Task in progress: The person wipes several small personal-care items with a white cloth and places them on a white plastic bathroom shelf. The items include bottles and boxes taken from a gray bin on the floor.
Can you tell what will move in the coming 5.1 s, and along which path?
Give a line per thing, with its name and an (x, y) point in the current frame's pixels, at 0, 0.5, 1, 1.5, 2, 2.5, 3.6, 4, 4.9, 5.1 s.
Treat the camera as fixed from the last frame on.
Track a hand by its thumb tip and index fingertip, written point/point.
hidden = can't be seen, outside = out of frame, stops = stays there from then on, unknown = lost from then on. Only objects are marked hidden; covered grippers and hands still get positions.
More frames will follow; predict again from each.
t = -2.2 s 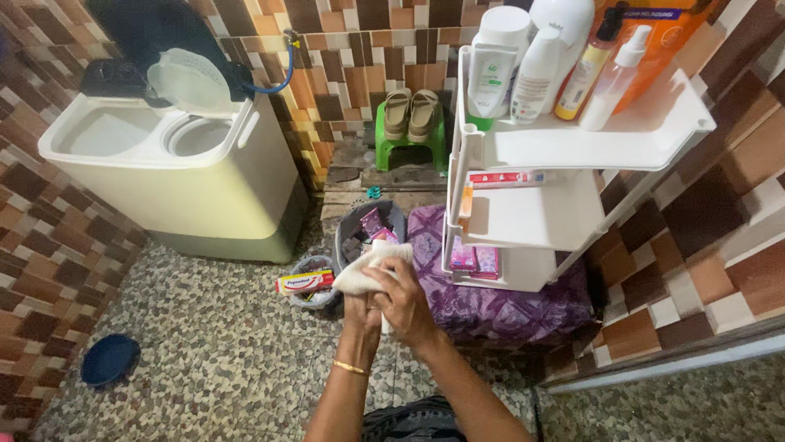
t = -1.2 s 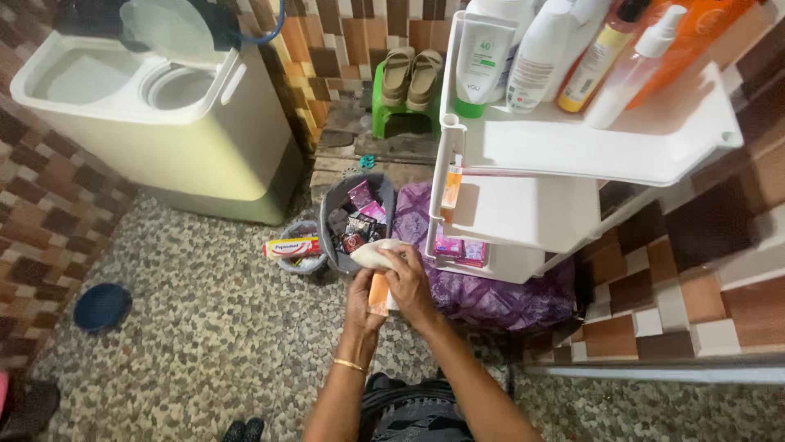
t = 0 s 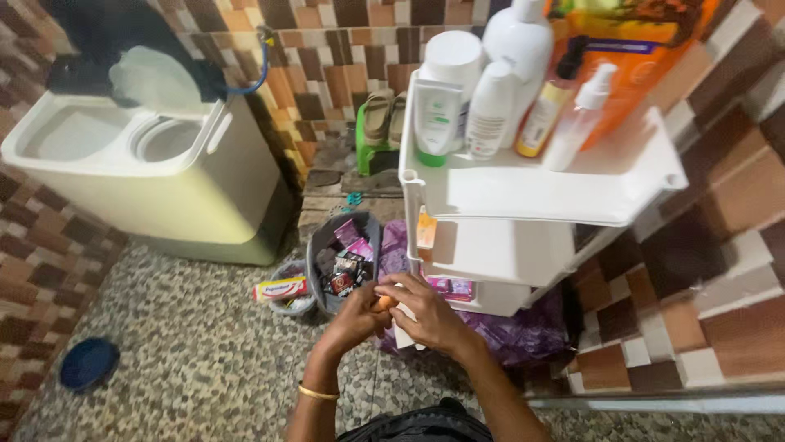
small orange tube with white cap: (385, 301) (486, 256) (471, 140) (471, 132) (471, 133) (462, 150) stops
left hand: (393, 314)/(392, 296) (455, 255)/(453, 225) (436, 222)/(419, 190) (432, 232)/(424, 199) (425, 247)/(422, 214) (416, 261)/(410, 220) (343, 345)/(335, 311) (344, 331)/(343, 304) (345, 320)/(340, 309) (342, 308)/(336, 294)
right hand: (390, 314)/(377, 291) (483, 278)/(497, 252) (464, 164)/(485, 153) (462, 157)/(485, 142) (464, 165)/(489, 150) (485, 175)/(505, 150) (349, 313)/(350, 290) (355, 291)/(354, 274) (357, 256)/(355, 250) (356, 249)/(353, 240)

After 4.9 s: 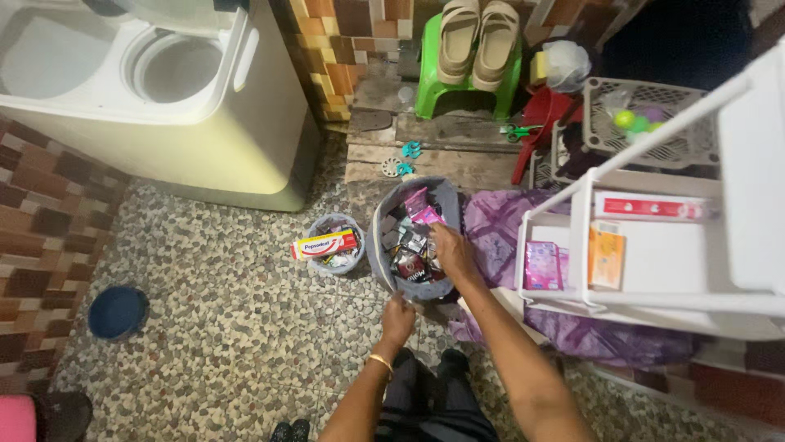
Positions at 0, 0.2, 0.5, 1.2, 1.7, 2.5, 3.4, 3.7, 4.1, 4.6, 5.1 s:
white cloth: (509, 307) (509, 307) (509, 307) (509, 307) (509, 307) (509, 307) (509, 307) (509, 307) (509, 307) (487, 303) (484, 300)
strip of black sachets: (416, 239) (420, 232) (424, 239) (436, 288) (458, 322) (486, 328) (472, 342) (478, 339) (460, 349) (437, 359) (432, 328)
left hand: (413, 301)/(405, 286) (413, 290)/(402, 271) (423, 274)/(398, 239) (438, 299)/(439, 296) (464, 344)/(462, 336) (464, 330)/(488, 331) (478, 348)/(474, 321) (473, 341)/(474, 323) (446, 324)/(457, 327) (435, 348)/(436, 339) (428, 334)/(421, 306)
right hand: (434, 233)/(431, 224) (439, 229)/(435, 217) (445, 244)/(440, 238) (446, 282)/(443, 263) (473, 297)/(470, 289) (503, 321)/(498, 311) (487, 338)/(478, 299) (492, 332)/(498, 297) (478, 367)/(472, 363) (483, 315)/(491, 295) (485, 299)/(490, 276)

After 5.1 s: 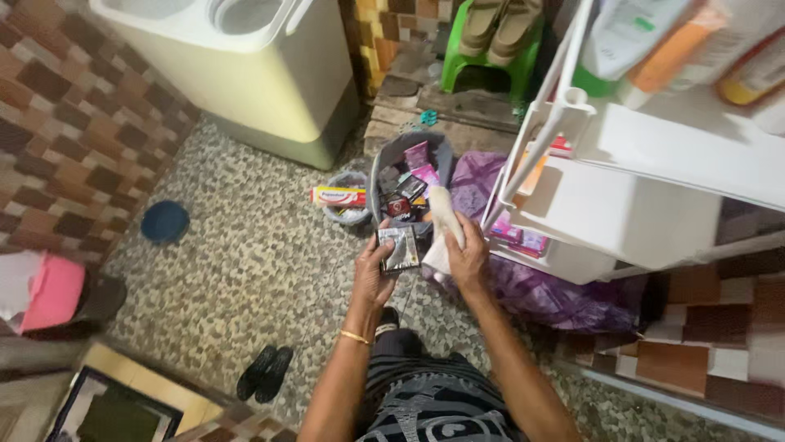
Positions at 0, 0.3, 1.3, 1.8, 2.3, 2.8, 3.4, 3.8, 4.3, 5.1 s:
white cloth: (443, 226) (439, 231) (452, 321) (430, 258) (420, 250) (456, 279) (511, 242) (506, 269) (516, 224) (481, 239)
strip of black sachets: (397, 248) (417, 251) (440, 258) (448, 251) (456, 245) (464, 238) (473, 252) (470, 250) (466, 247) (448, 252)
left hand: (390, 245)/(391, 224) (421, 235)/(430, 223) (419, 254)/(438, 243) (416, 237)/(442, 236) (407, 232)/(431, 225) (438, 240)/(458, 226) (466, 233)/(487, 226) (457, 245)/(476, 227) (471, 237)/(477, 228) (448, 232)/(459, 224)
right hand: (448, 232)/(456, 212) (427, 245)/(432, 220) (433, 306)/(431, 283) (432, 252)/(444, 231) (418, 248)/(431, 221) (442, 274)/(455, 250) (489, 242)/(504, 218) (469, 268)/(481, 243) (494, 221)/(508, 201) (459, 246)/(470, 221)

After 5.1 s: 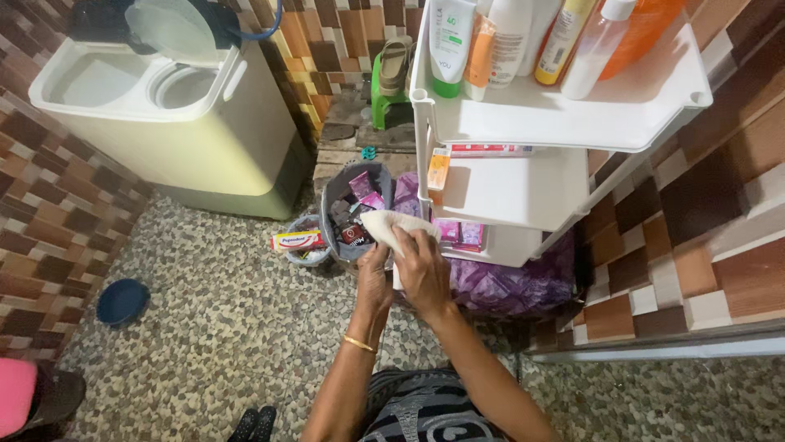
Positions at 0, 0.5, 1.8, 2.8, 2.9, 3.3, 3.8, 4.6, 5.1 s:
white cloth: (392, 230) (392, 243) (380, 255) (374, 257) (379, 259) (384, 265) (394, 253) (385, 259) (383, 258)
strip of black sachets: (389, 259) hidden hidden (373, 278) (377, 278) (381, 286) (387, 271) hidden hidden
left hand: (384, 241)/(394, 233) (376, 242)/(391, 239) (361, 243)/(372, 239) (362, 254)/(371, 247) (369, 257)/(380, 251) (372, 265)/(387, 263) (374, 255)/(388, 248) stops
right hand: (395, 250)/(399, 227) (390, 264)/(396, 244) (388, 277)/(387, 256) (377, 275)/(382, 260) (380, 274)/(384, 256) (383, 275)/(388, 261) (391, 264)/(395, 248) (384, 275)/(388, 264) (382, 273)/(386, 261)

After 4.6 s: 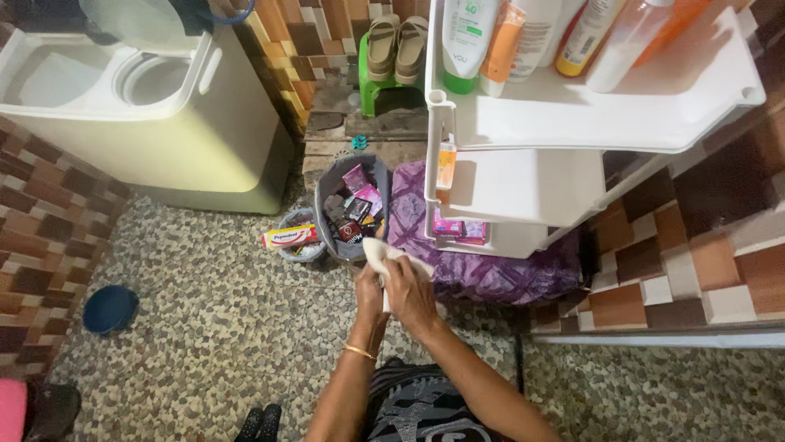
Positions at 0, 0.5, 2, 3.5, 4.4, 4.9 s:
white cloth: (386, 259) (383, 256) (413, 244) stops
strip of black sachets: hidden hidden (475, 236) hidden (458, 136) (458, 136)
left hand: (374, 257)/(388, 249) (373, 255)/(386, 248) (470, 239)/(471, 233) (453, 231)/(453, 215) (358, 291)/(350, 273) (355, 284)/(351, 262)
right hand: (385, 275)/(389, 262) (383, 273)/(386, 259) (476, 254)/(474, 240) (468, 164)/(474, 162) (373, 278)/(368, 267) (378, 245)/(381, 240)

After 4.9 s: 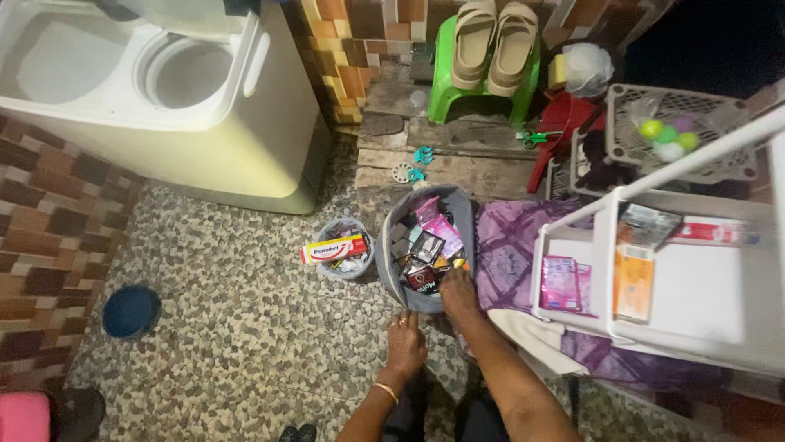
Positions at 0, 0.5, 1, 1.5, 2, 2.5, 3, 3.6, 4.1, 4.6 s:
white cloth: (535, 340) (535, 340) (535, 340) (535, 340) (536, 342) outside outside outside outside outside
orange bottle with teal band: (461, 265) (458, 264) (450, 267) (435, 305) (461, 383) (476, 368) hidden hidden (471, 403) (476, 410)
left hand: (420, 333)/(415, 307) (409, 340)/(408, 322) (423, 329)/(417, 318) (420, 310)/(429, 321) (449, 349)/(457, 357) (445, 360)/(459, 340) (463, 363)/(483, 338) (461, 351)/(490, 328) (432, 341)/(443, 318) (436, 335)/(452, 321)
right hand: (443, 283)/(446, 275) (453, 281)/(454, 272) (466, 268)/(466, 265) (447, 310)/(443, 302) (505, 338)/(514, 314) (472, 429)/(473, 395) (490, 391)/(498, 360) (501, 383)/(510, 355) (477, 426)/(476, 396) (481, 386)/(469, 350)

